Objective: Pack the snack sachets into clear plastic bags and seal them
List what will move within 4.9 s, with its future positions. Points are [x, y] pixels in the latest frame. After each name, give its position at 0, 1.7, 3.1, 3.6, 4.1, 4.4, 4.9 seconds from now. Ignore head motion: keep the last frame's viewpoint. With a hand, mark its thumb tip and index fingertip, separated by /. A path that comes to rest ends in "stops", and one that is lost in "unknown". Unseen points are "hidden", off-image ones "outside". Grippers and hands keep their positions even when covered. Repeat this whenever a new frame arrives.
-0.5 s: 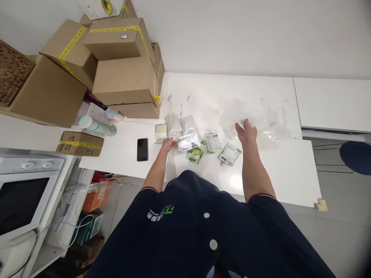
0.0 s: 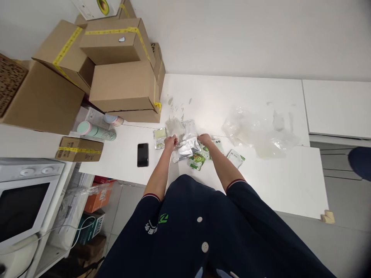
pale green sachet: [159, 137] [159, 137] [159, 137] [159, 137] [167, 144] [186, 146] [198, 149]
silver foil sachet: [187, 149] [187, 149] [187, 149] [189, 144] [194, 145] stops
clear plastic bag: [176, 130] [192, 136] [152, 164] [154, 160] [151, 158] [166, 150] [168, 147]
clear plastic bag: [188, 137] hidden [257, 126] stops
left hand: [176, 133]/[174, 137] [180, 142]/[176, 144] [148, 166]/[147, 165] [141, 170]/[147, 161] [147, 164]/[151, 158] [160, 152]/[162, 149] [167, 164]/[168, 165]

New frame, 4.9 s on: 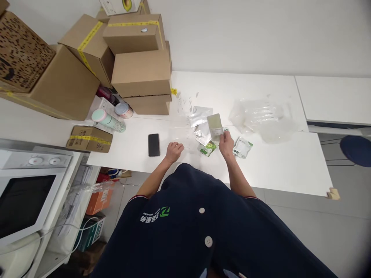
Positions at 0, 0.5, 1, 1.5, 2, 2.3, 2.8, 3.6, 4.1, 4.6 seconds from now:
pale green sachet: [215, 127] [179, 142] [177, 149] [176, 153] [177, 145] [177, 144] [178, 145] [176, 144] [179, 148] [182, 154]
clear plastic bag: [183, 131] [180, 135] [179, 135] [179, 136] [177, 134] [175, 133] [176, 132] [176, 143] [179, 147] [182, 152]
left hand: [182, 148]/[183, 148] [174, 160]/[176, 158] [170, 159]/[172, 159] [171, 160]/[174, 160] [170, 142]/[172, 142] [169, 145]/[171, 140] [172, 149]/[175, 143] [167, 144]/[166, 144] [175, 147]/[172, 141] [181, 143]/[180, 143]
right hand: [221, 135]/[220, 135] [189, 138]/[187, 139] [184, 145]/[182, 145] [182, 166]/[179, 153] [184, 144]/[182, 144] [181, 140]/[182, 140] [186, 150]/[182, 144] [185, 142]/[187, 141] [186, 143]/[187, 144] [189, 143]/[189, 141]

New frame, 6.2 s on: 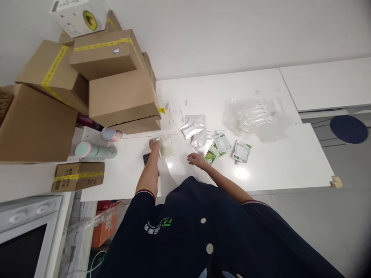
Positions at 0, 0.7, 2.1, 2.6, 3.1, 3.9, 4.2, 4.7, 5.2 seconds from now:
pale green sachet: [166, 147] [161, 139] stops
green printed sachet: [209, 157] [209, 157] [209, 157] [209, 157] [209, 157] [203, 158] [219, 151] [186, 165] [184, 165]
clear plastic bag: [166, 145] [161, 138] stops
clear plastic bag: [254, 115] [254, 112] [189, 150] [184, 155] [183, 153] [187, 155] [186, 155] [183, 152] [182, 154]
left hand: [159, 141]/[158, 139] [152, 135]/[148, 136] [180, 154]/[188, 156] [177, 168]/[175, 160] [173, 171]/[174, 171] [182, 180]/[184, 177] [181, 179]/[184, 176] stops
right hand: [187, 159]/[189, 158] [260, 122]/[257, 126] [201, 164]/[198, 162] [193, 163]/[193, 154] [197, 165]/[199, 167] [202, 157]/[202, 160] [221, 157]/[222, 160] [186, 172]/[187, 172] [189, 169]/[185, 162]

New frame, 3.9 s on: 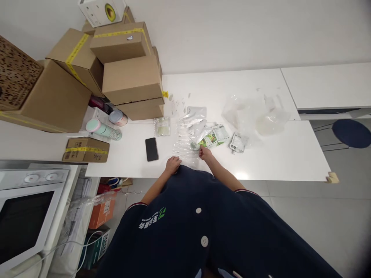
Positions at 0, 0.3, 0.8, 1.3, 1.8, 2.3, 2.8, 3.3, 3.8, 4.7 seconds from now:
green printed sachet: [201, 145] [215, 138] [184, 149] [182, 151] [182, 154] [181, 157] [180, 151] [180, 151] [183, 157] [182, 154]
clear plastic bag: [185, 141] [184, 142] [182, 139] [181, 140] [183, 144] [181, 145] [179, 143] [179, 142] [181, 146] [182, 153]
left hand: [179, 164]/[181, 162] [178, 163]/[181, 161] [179, 164]/[181, 161] [178, 161]/[181, 159] [176, 162]/[180, 158] [176, 160]/[178, 160] [175, 147]/[172, 144] [174, 162]/[178, 150] [174, 159]/[179, 152] [180, 155]/[178, 149]
right hand: [200, 145]/[200, 147] [217, 143]/[218, 146] [183, 155]/[184, 156] [187, 154]/[183, 148] [187, 154]/[187, 149] [193, 170]/[188, 157] [190, 150]/[189, 153] [192, 159]/[187, 149] [192, 159]/[187, 153] [192, 149]/[195, 149]

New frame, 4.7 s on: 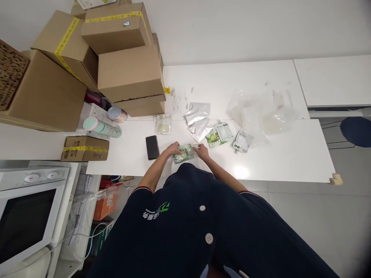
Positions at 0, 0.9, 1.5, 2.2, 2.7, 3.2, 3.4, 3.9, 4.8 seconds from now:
green printed sachet: [184, 153] [188, 156] [180, 163] [164, 140] [169, 139] [168, 144] stops
silver foil sachet: [199, 130] [199, 130] [199, 130] [199, 130] [199, 130] [199, 130] [200, 130] [200, 130] [243, 127]
clear plastic bag: [184, 152] [188, 156] [180, 162] [164, 140] [169, 139] [168, 143] stops
translucent bubble wrap bag: [249, 117] [249, 117] [249, 117] [249, 117] [249, 117] [235, 113] [204, 133] [155, 135] [197, 137]
left hand: [182, 154]/[180, 148] [185, 156]/[188, 151] [184, 158]/[184, 159] [175, 150]/[177, 150] [176, 150]/[179, 145] [196, 142]/[196, 141] [195, 140]/[191, 138] [146, 143]/[149, 141] [185, 119]/[178, 115]
right hand: [194, 148]/[197, 148] [187, 139]/[188, 148] [189, 145]/[190, 153] [204, 158]/[204, 162] [257, 129]/[263, 128] [249, 124]/[244, 122] [218, 139]/[213, 138] [201, 136]/[201, 139] [259, 135]/[255, 131]

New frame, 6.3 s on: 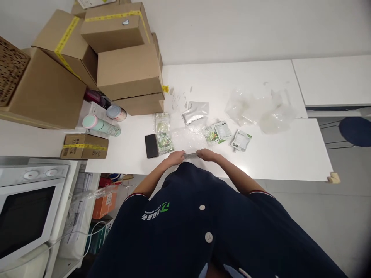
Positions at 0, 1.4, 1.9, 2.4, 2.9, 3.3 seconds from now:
silver foil sachet: [191, 154] [187, 151] [187, 151] [187, 152] [185, 156] [191, 147]
translucent bubble wrap bag: [189, 142] [188, 148] [188, 148] [189, 150] [186, 154] [192, 145]
left hand: [182, 156]/[185, 154] [180, 148]/[182, 143] [188, 150]/[183, 143] [187, 151]/[189, 144] [187, 156]/[192, 144] [185, 148]/[181, 140]
right hand: [198, 156]/[196, 156] [198, 147]/[196, 143] [198, 146]/[199, 145] [205, 139]/[198, 139] [195, 149]/[196, 140] [196, 144]/[197, 142]

